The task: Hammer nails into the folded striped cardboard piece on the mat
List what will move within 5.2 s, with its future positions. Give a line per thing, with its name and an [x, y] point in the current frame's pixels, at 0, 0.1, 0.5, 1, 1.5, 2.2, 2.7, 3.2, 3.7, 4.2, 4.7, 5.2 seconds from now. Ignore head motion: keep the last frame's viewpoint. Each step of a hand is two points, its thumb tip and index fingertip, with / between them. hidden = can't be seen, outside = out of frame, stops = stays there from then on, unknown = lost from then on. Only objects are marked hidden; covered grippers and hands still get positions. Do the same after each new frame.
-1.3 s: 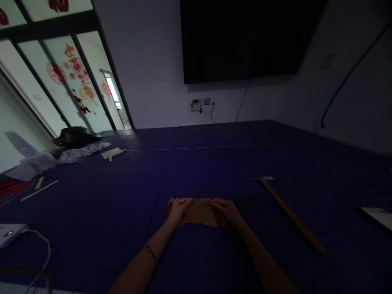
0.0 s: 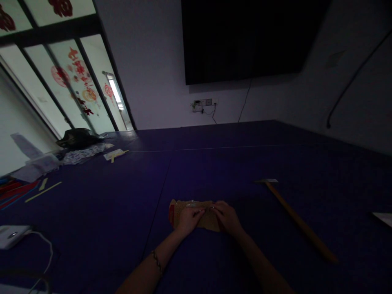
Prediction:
bunch of small metal nails: [203, 210] [204, 210] [203, 210] [203, 210] [203, 211] [184, 206] [193, 240] [183, 259] hidden hidden hidden hidden
right hand: [212, 208]/[209, 209] [212, 207]/[209, 207] [216, 204]/[212, 205] [212, 209]/[208, 209] [213, 205]/[210, 206] [215, 203]/[213, 204] [209, 217]/[208, 222] [192, 268]/[182, 257] [206, 261]/[201, 263] [207, 262]/[202, 264] stops

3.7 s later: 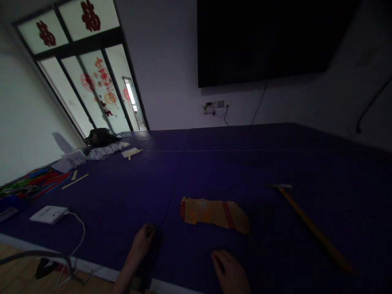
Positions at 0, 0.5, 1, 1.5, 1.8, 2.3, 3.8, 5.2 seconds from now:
bunch of small metal nails: hidden hidden hidden hidden hidden [159, 222] hidden [151, 231]
left hand: [155, 232]/[155, 233] [152, 230]/[153, 232] [152, 233]/[153, 232] [153, 234]/[156, 230] [154, 230]/[156, 228] [157, 225]/[158, 225] [194, 210]/[195, 198] unknown
right hand: [214, 256]/[209, 257] [215, 257]/[210, 258] [215, 257]/[211, 260] [215, 257]/[211, 260] [215, 258]/[211, 259] [214, 258]/[211, 260] [214, 255]/[211, 259] [222, 256]/[218, 256]

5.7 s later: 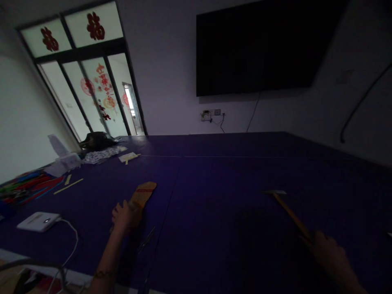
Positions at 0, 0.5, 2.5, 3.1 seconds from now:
wooden-handled hammer: [301, 226] [256, 229] [160, 201] [163, 200]
left hand: [136, 209]/[127, 204] [191, 255]/[192, 246] [167, 194]/[164, 194] [217, 260]/[222, 245]
right hand: [303, 236]/[310, 240] [253, 232]/[253, 237] [223, 261]/[220, 261] [212, 272]/[203, 261]

